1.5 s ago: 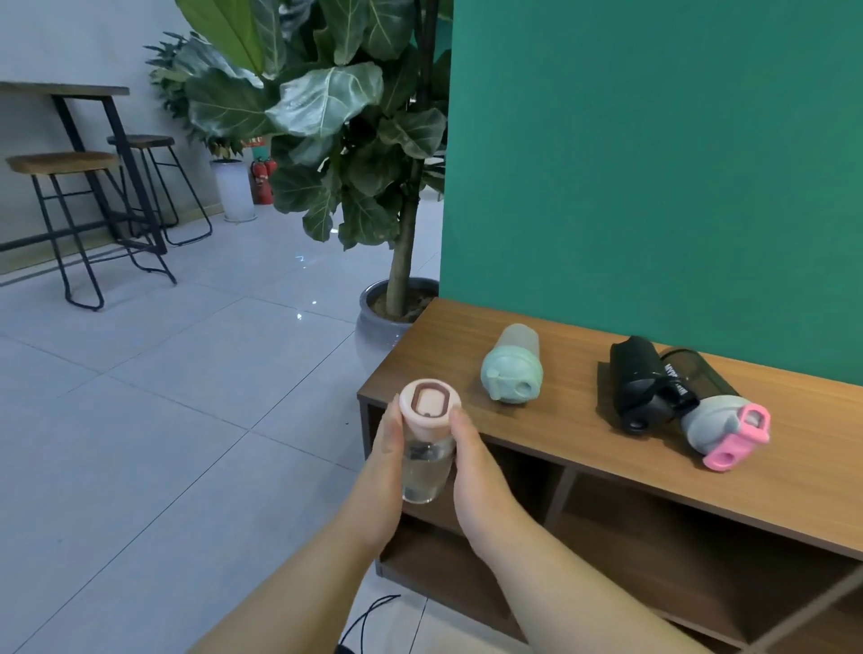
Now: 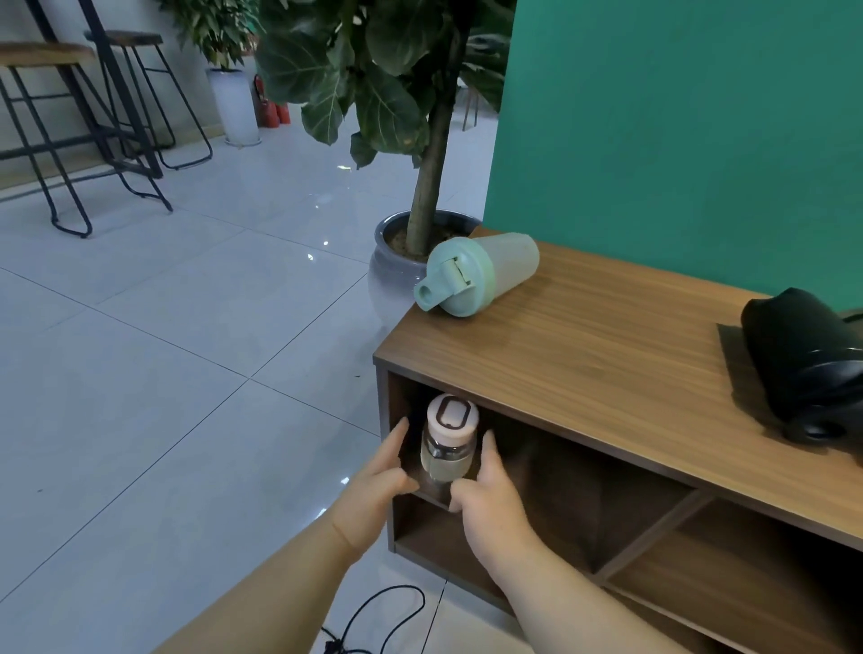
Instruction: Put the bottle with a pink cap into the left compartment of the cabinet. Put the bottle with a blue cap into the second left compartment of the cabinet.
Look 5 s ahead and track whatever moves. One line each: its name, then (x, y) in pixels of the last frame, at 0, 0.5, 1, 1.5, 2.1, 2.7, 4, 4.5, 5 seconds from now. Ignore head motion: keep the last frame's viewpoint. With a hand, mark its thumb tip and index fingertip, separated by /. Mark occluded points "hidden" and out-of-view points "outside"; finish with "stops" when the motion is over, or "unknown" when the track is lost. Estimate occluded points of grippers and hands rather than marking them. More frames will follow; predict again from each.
frosted shaker with blue-green cap: (480, 271) (467, 266) (473, 266) (568, 315) (593, 540) (555, 497) (551, 482) stops
right hand: (453, 501)/(481, 424) (480, 264)/(518, 227) (455, 284)/(485, 261) (604, 382)/(646, 282) outside/(720, 494) (580, 519)/(602, 462) (579, 511)/(566, 451) (567, 504)/(580, 446) (575, 507)/(583, 455)

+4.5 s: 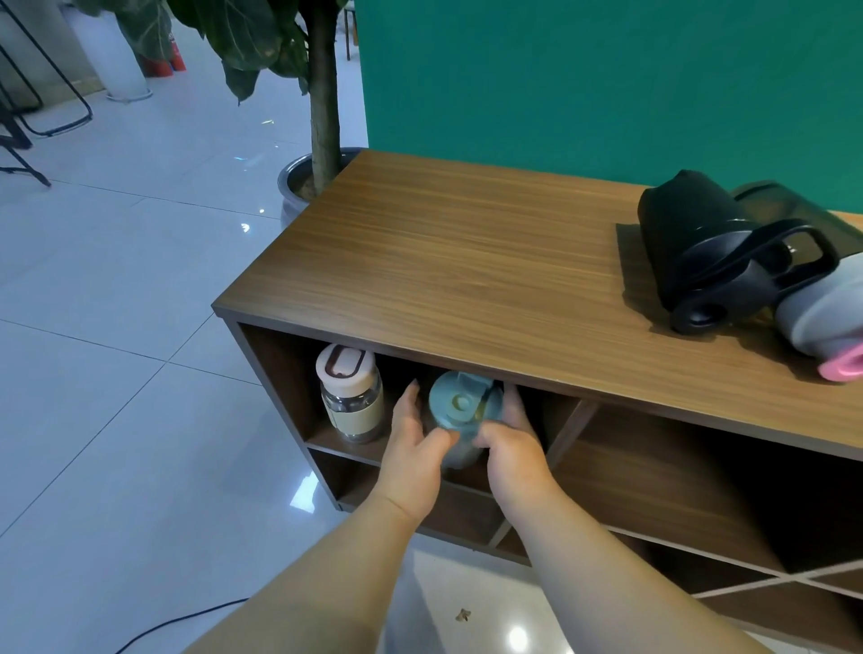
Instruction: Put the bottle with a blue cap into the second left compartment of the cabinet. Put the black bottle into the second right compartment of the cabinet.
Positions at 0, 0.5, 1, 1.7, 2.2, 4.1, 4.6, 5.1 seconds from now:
black bottle: (717, 252) (717, 252) (717, 252) (717, 252) (717, 252) (642, 457) (632, 451) (647, 467)
left hand: (457, 430)/(418, 380) (454, 456)/(444, 398) (439, 447)/(412, 388) (705, 397)/(646, 308) (740, 243)/(694, 205) unknown
right hand: (468, 436)/(487, 375) (481, 438)/(491, 384) (477, 464)/(515, 418) (811, 367)/(819, 315) (750, 294)/(771, 251) (662, 497)/(682, 434) (632, 484)/(652, 414) (662, 496)/(675, 421)

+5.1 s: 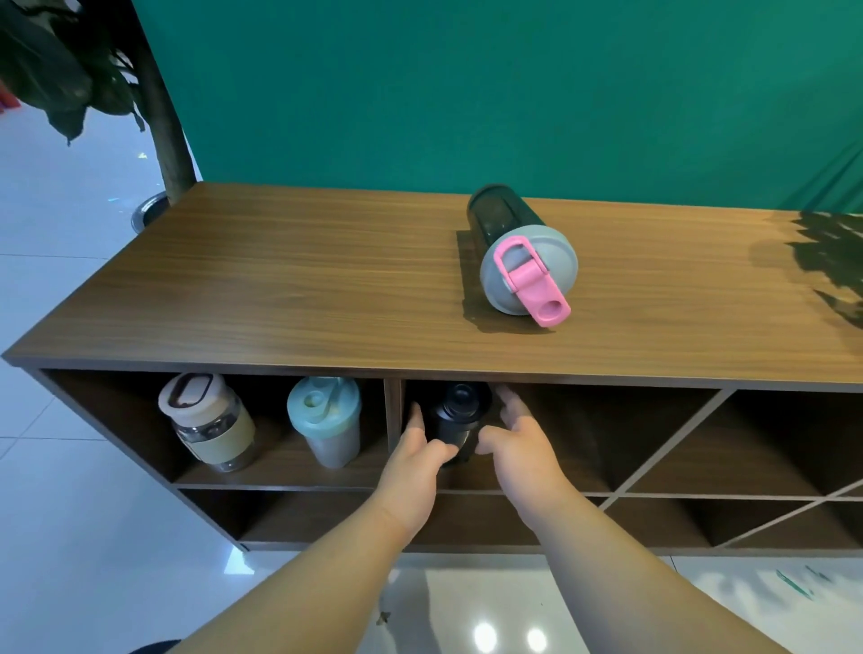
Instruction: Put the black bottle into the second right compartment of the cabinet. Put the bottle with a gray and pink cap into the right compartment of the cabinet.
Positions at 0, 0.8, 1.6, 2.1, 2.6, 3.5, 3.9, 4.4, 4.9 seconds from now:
dark shaker with gray and pink cap: (519, 253) (519, 253) (600, 238) (683, 255) (644, 500) (565, 422) stops
left hand: (457, 445)/(423, 398) (525, 293)/(534, 248) (641, 265)/(575, 217) (739, 321)/(611, 207) (691, 637)/(613, 433) (580, 456)/(554, 391) (575, 453)/(555, 391) (583, 457)/(566, 389) (586, 464)/(557, 388)
right hand: (475, 448)/(490, 384) (629, 307)/(647, 256) (625, 272)/(624, 227) (760, 331)/(790, 196) (721, 504)/(709, 426) (608, 411)/(585, 383) (596, 422)/(595, 379) (591, 432)/(595, 390) (593, 428)/(599, 387)

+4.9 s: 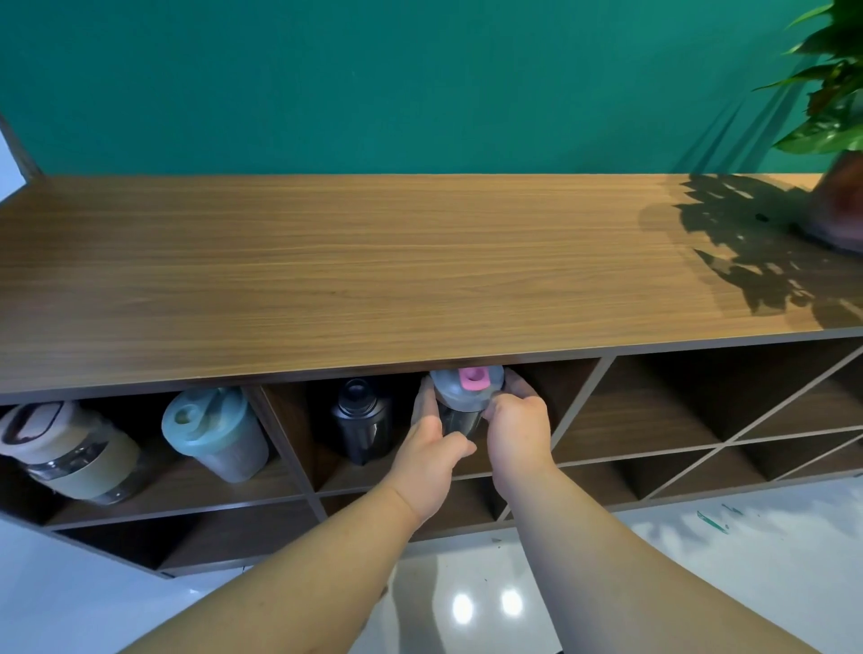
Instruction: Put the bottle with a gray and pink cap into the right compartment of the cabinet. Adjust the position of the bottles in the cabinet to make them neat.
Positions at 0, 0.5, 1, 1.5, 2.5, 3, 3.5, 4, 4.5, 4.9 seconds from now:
left hand: (478, 448)/(454, 372) (475, 453)/(433, 383) (370, 492)/(340, 436) (347, 425)/(323, 393) (346, 443)/(320, 403) (165, 450)/(198, 431) (99, 407)/(143, 406) (139, 423)/(180, 404) (157, 423)/(156, 410) (149, 422)/(163, 403)
right hand: (491, 409)/(499, 366) (493, 416)/(508, 377) (404, 469)/(414, 431) (377, 455)/(399, 389) (375, 466)/(397, 414) (230, 523)/(238, 438) (196, 477)/(232, 401) (199, 473)/(226, 394) (193, 469)/(236, 392) (187, 473)/(224, 393)

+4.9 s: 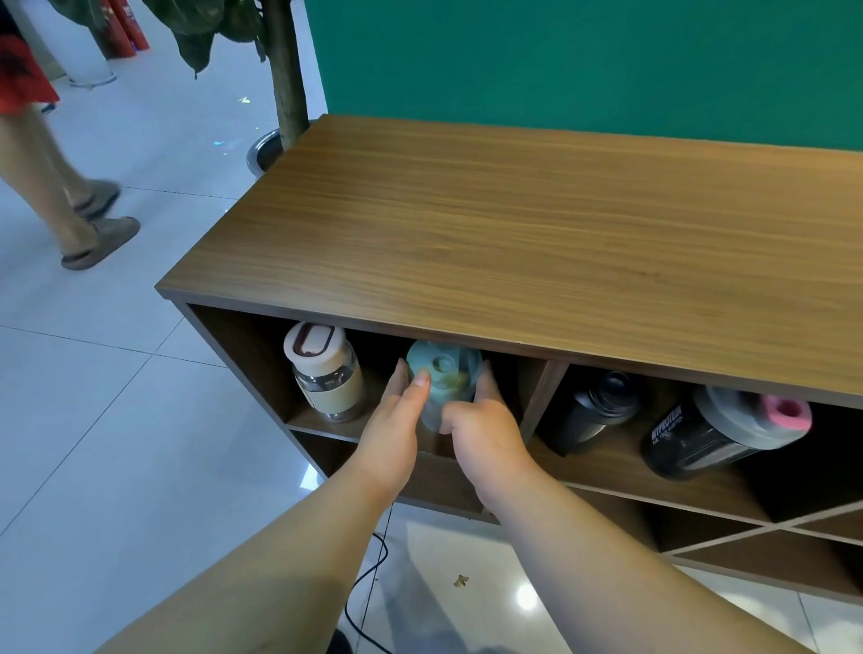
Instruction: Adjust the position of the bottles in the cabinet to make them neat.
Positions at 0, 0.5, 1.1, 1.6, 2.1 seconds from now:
left hand: (427, 369)/(407, 348) (415, 371)/(391, 356) (272, 357)/(282, 359) (280, 345)/(320, 345) (267, 340)/(305, 341)
right hand: (441, 424)/(467, 352) (442, 438)/(487, 380) (341, 436)/(379, 370) (292, 408)/(329, 348) (302, 415)/(356, 351)

